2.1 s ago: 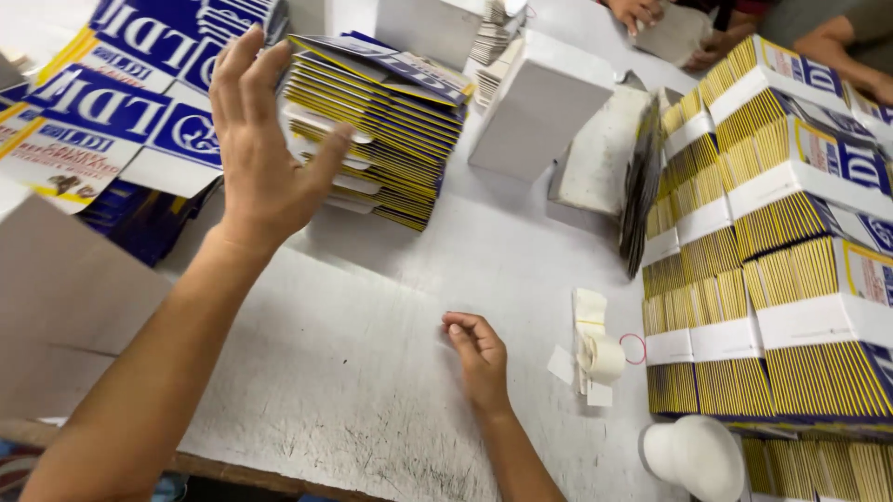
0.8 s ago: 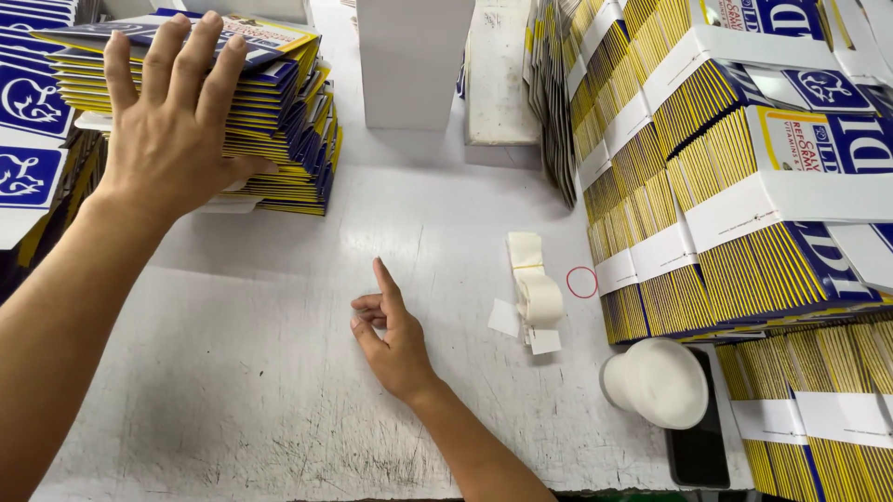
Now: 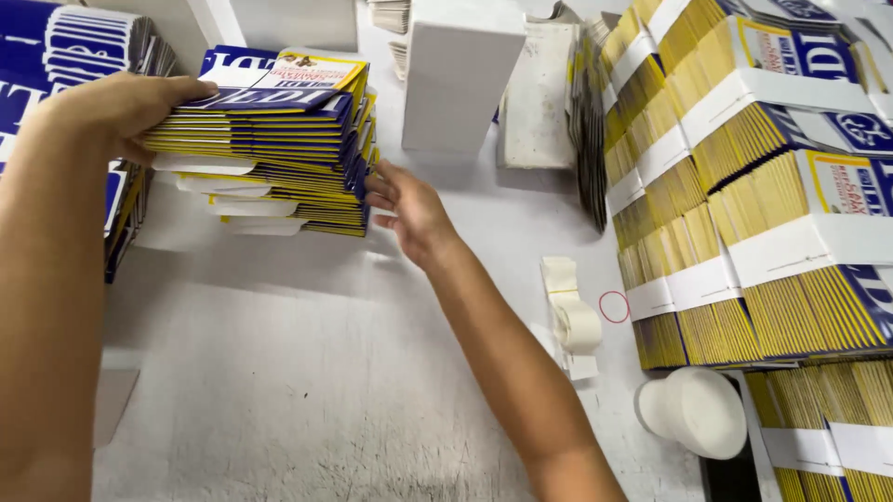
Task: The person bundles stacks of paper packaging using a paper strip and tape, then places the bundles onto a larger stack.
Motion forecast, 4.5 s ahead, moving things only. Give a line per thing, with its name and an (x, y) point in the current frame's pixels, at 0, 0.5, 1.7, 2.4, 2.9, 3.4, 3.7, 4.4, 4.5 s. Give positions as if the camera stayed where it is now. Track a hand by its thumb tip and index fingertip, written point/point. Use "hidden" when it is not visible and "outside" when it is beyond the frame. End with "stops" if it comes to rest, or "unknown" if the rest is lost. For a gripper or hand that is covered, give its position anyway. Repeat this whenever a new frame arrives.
bundle of flat blue and yellow cartons: (251, 119) (262, 123) (444, 270) (475, 411) (478, 420) (475, 427) (477, 440) (446, 415) (449, 422)
left hand: (208, 87)/(184, 124) (221, 96)/(213, 124) (373, 380)/(352, 286) outside/(364, 353) outside/(348, 376) outside/(355, 354) outside/(392, 410) (382, 499)/(372, 380) (392, 499)/(374, 375)
right hand: (390, 164)/(372, 166) (391, 136)/(380, 157) (515, 372)/(495, 347) outside/(504, 421) (500, 492)/(504, 418) (497, 499)/(490, 436) (491, 486)/(498, 418) (479, 498)/(467, 350) outside/(463, 348)

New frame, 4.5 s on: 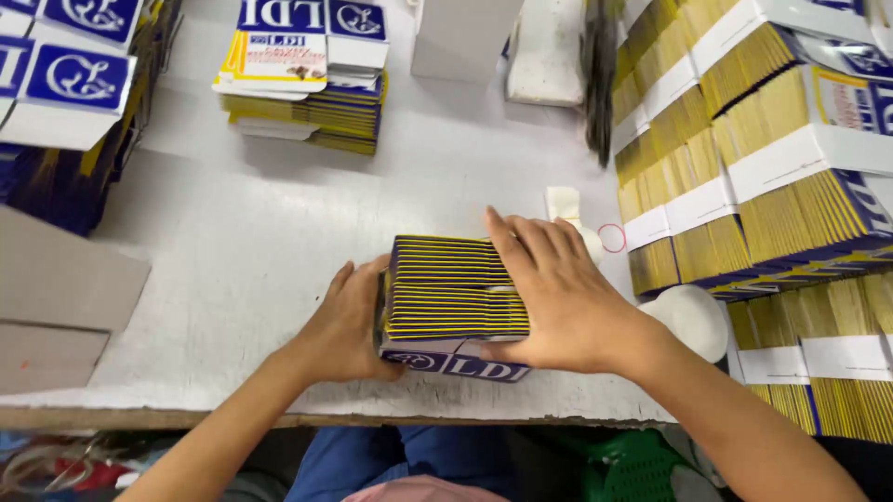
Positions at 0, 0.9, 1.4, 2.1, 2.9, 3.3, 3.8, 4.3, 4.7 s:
bundle of flat blue and yellow cartons: (460, 303) (464, 303) (483, 322) (493, 304) (491, 306) (488, 290) (487, 305) stops
left hand: (403, 367)/(392, 256) (411, 391)/(353, 227) (447, 382)/(388, 239) (438, 396)/(431, 301) (423, 419)/(396, 238) (448, 362)/(393, 225) (448, 376)/(390, 239) (429, 352)/(422, 237) (428, 357)/(423, 233)
right hand: (483, 354)/(491, 209) (479, 376)/(482, 323) (524, 363)/(520, 325) (493, 356)/(504, 307) (493, 358)/(501, 320) (496, 368)/(505, 324) (494, 369)/(504, 331) (518, 399)/(528, 324) (459, 221)/(442, 202)

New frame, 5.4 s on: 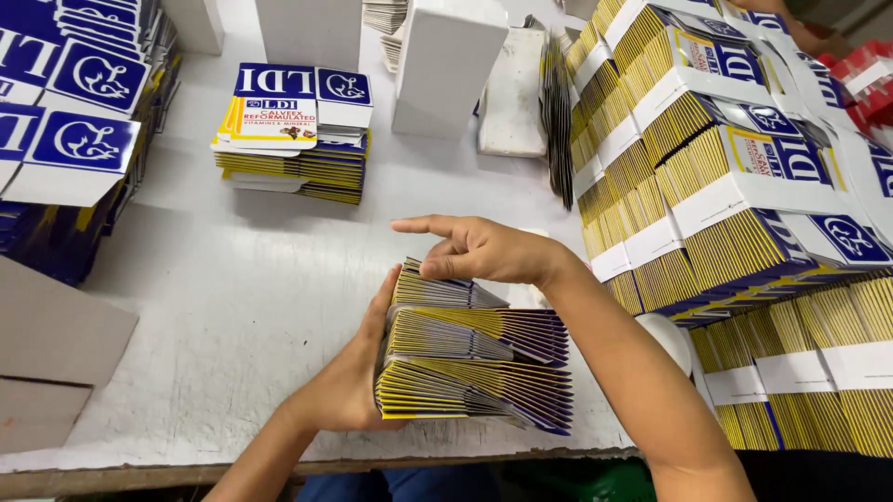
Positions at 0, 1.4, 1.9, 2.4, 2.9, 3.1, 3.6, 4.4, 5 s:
bundle of flat blue and yellow cartons: (472, 351) (456, 329) (467, 314) (448, 334) (439, 317) (442, 323) (445, 323) (452, 336) (453, 327)
left hand: (420, 419)/(390, 267) (425, 360)/(399, 282) (437, 344)/(414, 253) (375, 416)/(384, 276) (311, 382)/(344, 268) (296, 372)/(343, 274) (392, 427)/(451, 244) (412, 403)/(374, 277) (395, 386)/(369, 262)
right hand: (426, 273)/(395, 225) (624, 229)/(672, 173) (488, 383)/(495, 351) (468, 393)/(474, 345) (447, 391)/(451, 340) (444, 383)/(450, 326) (449, 381)/(457, 309) (454, 398)/(467, 268) (462, 405)/(464, 358)

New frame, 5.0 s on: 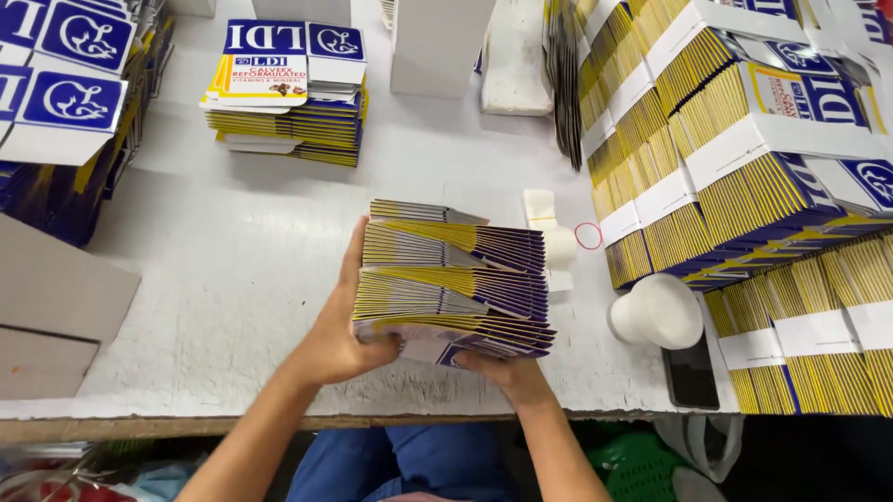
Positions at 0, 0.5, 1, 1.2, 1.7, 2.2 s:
left hand: (389, 337)/(359, 213) (390, 337)/(355, 231) (412, 354)/(356, 231) (406, 353)/(351, 230) (407, 349)/(351, 233) (398, 344)/(349, 225)
right hand: (463, 360)/(464, 314) (452, 372)/(454, 332) (466, 373)/(465, 323) (466, 369)/(461, 336) (469, 362)/(471, 323) (461, 359)/(460, 330)

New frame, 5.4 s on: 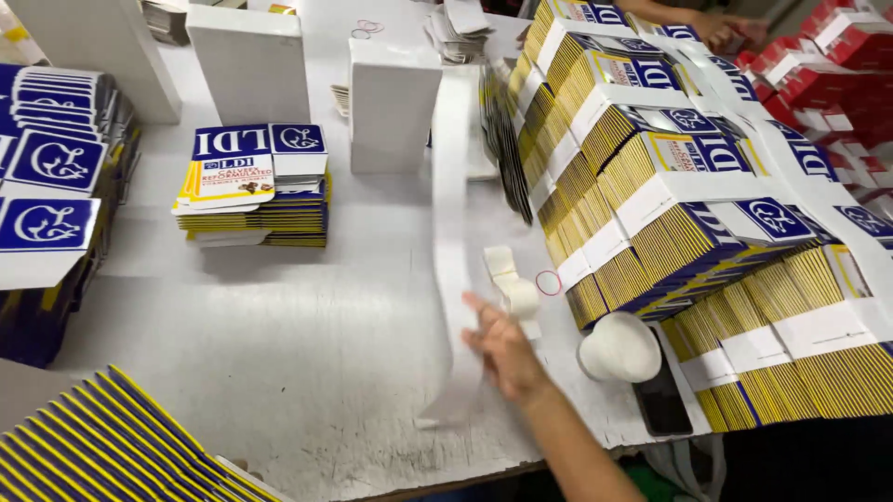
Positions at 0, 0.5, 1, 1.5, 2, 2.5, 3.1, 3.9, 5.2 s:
bundle of flat blue and yellow cartons: hidden hidden (190, 445) (349, 411) (408, 366) (444, 357) (449, 339) (441, 332) (440, 337)
long white paper strip: (452, 258) (437, 297) (431, 267) stops
right hand: (464, 333)/(463, 297) (432, 381)/(436, 336) (476, 358)/(475, 332) (512, 321)/(467, 318) (501, 412)/(472, 326) (500, 398)/(466, 298) (489, 384)/(488, 286) (458, 397)/(459, 332) (468, 395)/(458, 359)

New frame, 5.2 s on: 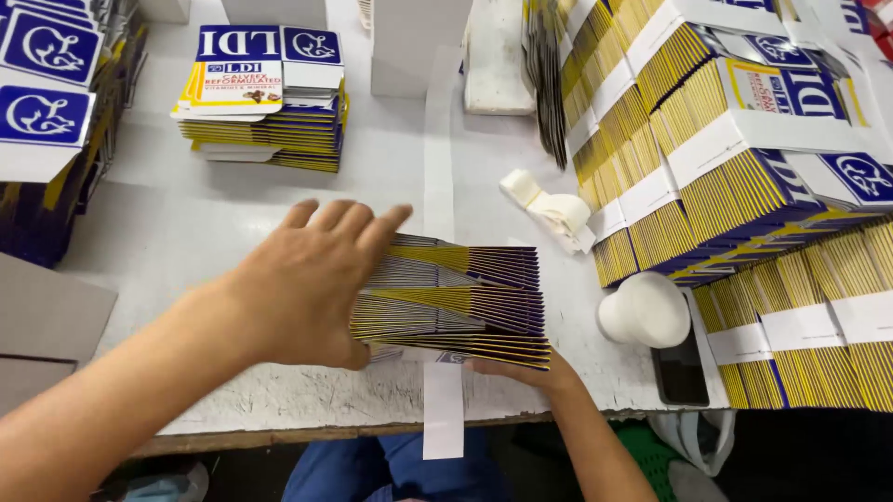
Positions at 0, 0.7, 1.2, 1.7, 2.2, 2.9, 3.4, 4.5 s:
bundle of flat blue and yellow cartons: (446, 300) (478, 273) (470, 279) (476, 297) (471, 287) (446, 288) stops
left hand: (364, 354)/(394, 212) (386, 331)/(389, 234) (411, 350)/(405, 261) (415, 338)/(403, 263) (405, 350)/(399, 272) (369, 340)/(365, 201) (405, 348)/(357, 231) (379, 316)/(421, 219)
right hand: (469, 362)/(463, 323) (545, 332)/(548, 230) (514, 338)/(499, 243) (495, 427)/(483, 318) (531, 328)/(502, 228) (463, 361)/(465, 320) (463, 362)/(459, 306) (466, 363)/(461, 317)

